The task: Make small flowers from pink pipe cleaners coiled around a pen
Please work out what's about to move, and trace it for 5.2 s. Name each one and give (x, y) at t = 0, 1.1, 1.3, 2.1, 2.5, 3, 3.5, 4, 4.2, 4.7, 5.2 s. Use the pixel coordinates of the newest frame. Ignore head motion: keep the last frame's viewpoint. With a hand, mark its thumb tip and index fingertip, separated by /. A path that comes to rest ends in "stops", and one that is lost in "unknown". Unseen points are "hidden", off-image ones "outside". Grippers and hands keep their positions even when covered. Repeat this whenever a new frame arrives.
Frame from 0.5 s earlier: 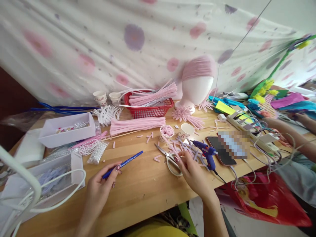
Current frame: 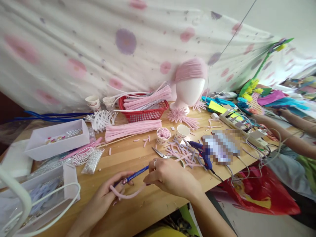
blue pen: (133, 176) (127, 183) (131, 166) (135, 181) (136, 169) (136, 167) (134, 166) (133, 169) (141, 178) (133, 167) (130, 164)
pink pipe cleaner: (126, 196) (129, 180) (129, 176) (140, 176) (136, 169) (136, 166) (134, 166) (132, 169) (135, 175) (126, 168) (126, 165)
left hand: (125, 178)/(131, 173) (124, 185)/(126, 180) (119, 174)/(126, 166) (136, 182)/(141, 176) (134, 171)/(136, 164) (136, 168)/(140, 166) (138, 167)/(140, 164) (135, 170)/(138, 167) (134, 176)/(138, 174) (130, 170)/(130, 164) (128, 167)/(131, 164)
right hand: (150, 178)/(147, 186) (139, 176)/(136, 182) (135, 183)/(133, 189) (142, 168)/(148, 177) (146, 157)/(154, 168) (146, 155)/(153, 168) (144, 156)/(148, 167) (144, 158)/(147, 169) (145, 161)/(148, 171) (136, 172)/(141, 185) (135, 178)/(137, 186)

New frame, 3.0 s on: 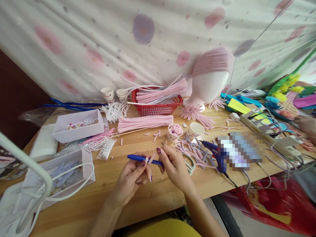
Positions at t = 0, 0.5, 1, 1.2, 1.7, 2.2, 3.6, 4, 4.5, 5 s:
blue pen: (147, 160) (145, 159) (144, 162) (151, 171) (144, 160) (140, 157) (137, 162) (144, 170) (133, 160) (139, 163)
pink pipe cleaner: (150, 160) (149, 160) (148, 162) (151, 168) (143, 160) (141, 157) (139, 163) (141, 169) (138, 159) (144, 161)
left hand: (148, 161)/(151, 160) (150, 161)/(151, 157) (147, 164)/(149, 161) (146, 169)/(149, 167) (141, 162)/(141, 156) (139, 159)/(142, 156) (136, 163)/(136, 161) (138, 167)/(138, 164) (134, 160)/(135, 159) (139, 164)/(143, 163)
right hand: (158, 150)/(164, 163) (156, 150)/(159, 162) (156, 152)/(158, 164) (157, 156)/(160, 166) (147, 165)/(151, 178) (146, 171)/(147, 178) (145, 170)/(153, 177) (148, 163)/(150, 170) (143, 168)/(139, 177) (149, 169)/(144, 173)

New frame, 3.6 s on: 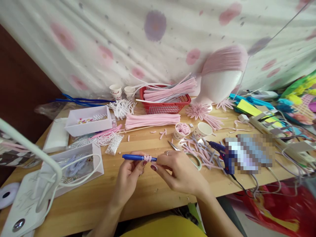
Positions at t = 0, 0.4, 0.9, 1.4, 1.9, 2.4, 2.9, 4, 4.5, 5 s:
blue pen: (146, 158) (154, 166) (142, 155) (148, 159) (147, 154) (150, 157) (150, 156) (146, 153) (146, 154) (152, 157)
pink pipe cleaner: (148, 159) (152, 164) (147, 155) (152, 157) (148, 153) (152, 156) (153, 155) (149, 152) (150, 153) (155, 156)
left hand: (145, 159)/(145, 157) (149, 163)/(148, 160) (144, 155)/(144, 154) (148, 160)/(151, 159) (150, 156)/(147, 155) (153, 159)/(149, 155) (151, 159)/(150, 155) (147, 155)/(144, 153) (146, 155)/(143, 154) (153, 159)/(151, 156)
right hand: (154, 166)/(162, 173) (158, 159)/(159, 166) (152, 164)/(148, 172) (158, 165)/(152, 168) (160, 166)/(154, 151) (161, 171)/(159, 159) (162, 169)/(160, 157) (161, 165)/(158, 156) (165, 165)/(166, 149) (173, 159)/(176, 144)

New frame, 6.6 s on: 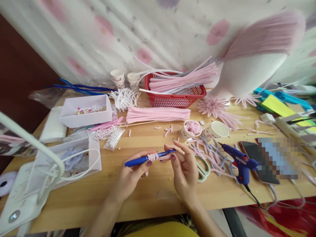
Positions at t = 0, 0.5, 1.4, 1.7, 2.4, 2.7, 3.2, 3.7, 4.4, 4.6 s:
blue pen: (151, 157) (149, 155) (151, 153) (151, 156) (151, 154) (156, 157) (160, 163) (158, 162) (161, 162) (161, 165)
pink pipe cleaner: (153, 157) (154, 155) (154, 152) (154, 155) (153, 154) (158, 157) (161, 162) (158, 162) (161, 162) (166, 162)
left hand: (152, 159)/(155, 154) (152, 157)/(147, 154) (151, 155)/(153, 153) (153, 158)/(152, 149) (154, 155)/(151, 151) (160, 160)/(154, 155) (157, 166)/(157, 168) (150, 166)/(150, 169) (149, 174)/(150, 177) (148, 177)/(147, 184)
right hand: (174, 155)/(175, 143) (173, 153)/(175, 141) (161, 157)/(161, 170) (159, 163)/(158, 174) (165, 150)/(158, 168) (166, 154)/(164, 165) (168, 157)/(170, 178) (154, 164)/(150, 163) (156, 162)/(159, 174) (161, 160)/(165, 172)

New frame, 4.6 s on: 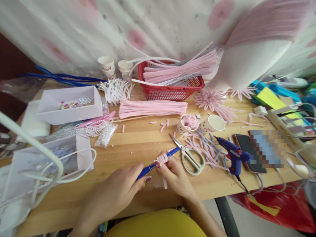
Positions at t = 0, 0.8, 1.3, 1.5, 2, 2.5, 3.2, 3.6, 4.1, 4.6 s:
blue pen: (157, 163) (130, 144) stops
pink pipe cleaner: (161, 160) (162, 169) (158, 176) (154, 175) (155, 171) (155, 170) (160, 173) (155, 165) (157, 171) (157, 175)
left hand: (143, 176)/(142, 183) (157, 177)/(164, 160) (157, 172)/(154, 177) (154, 173)/(151, 179) (153, 168)/(152, 170) (155, 168)/(152, 171) (158, 174)/(160, 177) (150, 165)/(155, 165) (154, 166)/(158, 166) (157, 170)/(158, 174)
right hand: (157, 159)/(161, 170) (163, 175)/(162, 184) (158, 173)/(156, 185) (167, 158)/(160, 166) (159, 178)/(158, 178) (156, 176)/(159, 174) (162, 176)/(164, 181) (161, 173)/(157, 175) (157, 177)/(160, 166) (155, 178)/(160, 177)

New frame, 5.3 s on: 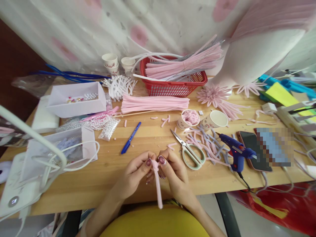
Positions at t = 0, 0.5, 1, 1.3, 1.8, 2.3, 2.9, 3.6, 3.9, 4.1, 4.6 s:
pink pipe cleaner: (156, 167) (154, 163) (156, 163) (159, 163) (145, 156) (154, 167) (153, 159) (152, 166) (150, 163) (149, 162) (155, 160)
left hand: (153, 160)/(153, 169) (153, 159)/(152, 167) (161, 161)/(156, 168) (164, 163)/(156, 169) (147, 151)/(146, 157) (158, 164)/(151, 170) (158, 157)/(153, 159) (151, 162)/(153, 167) (151, 160)/(149, 163) (152, 161)/(150, 166) (148, 161)/(154, 156)
right hand: (161, 159)/(160, 169) (165, 152)/(164, 166) (157, 150)/(158, 170) (159, 147)/(163, 168) (185, 136)/(186, 156) (149, 168)/(153, 168) (158, 166)/(155, 172) (155, 170)/(157, 181) (154, 169)/(156, 181) (156, 167)/(157, 177) (158, 162)/(167, 174)

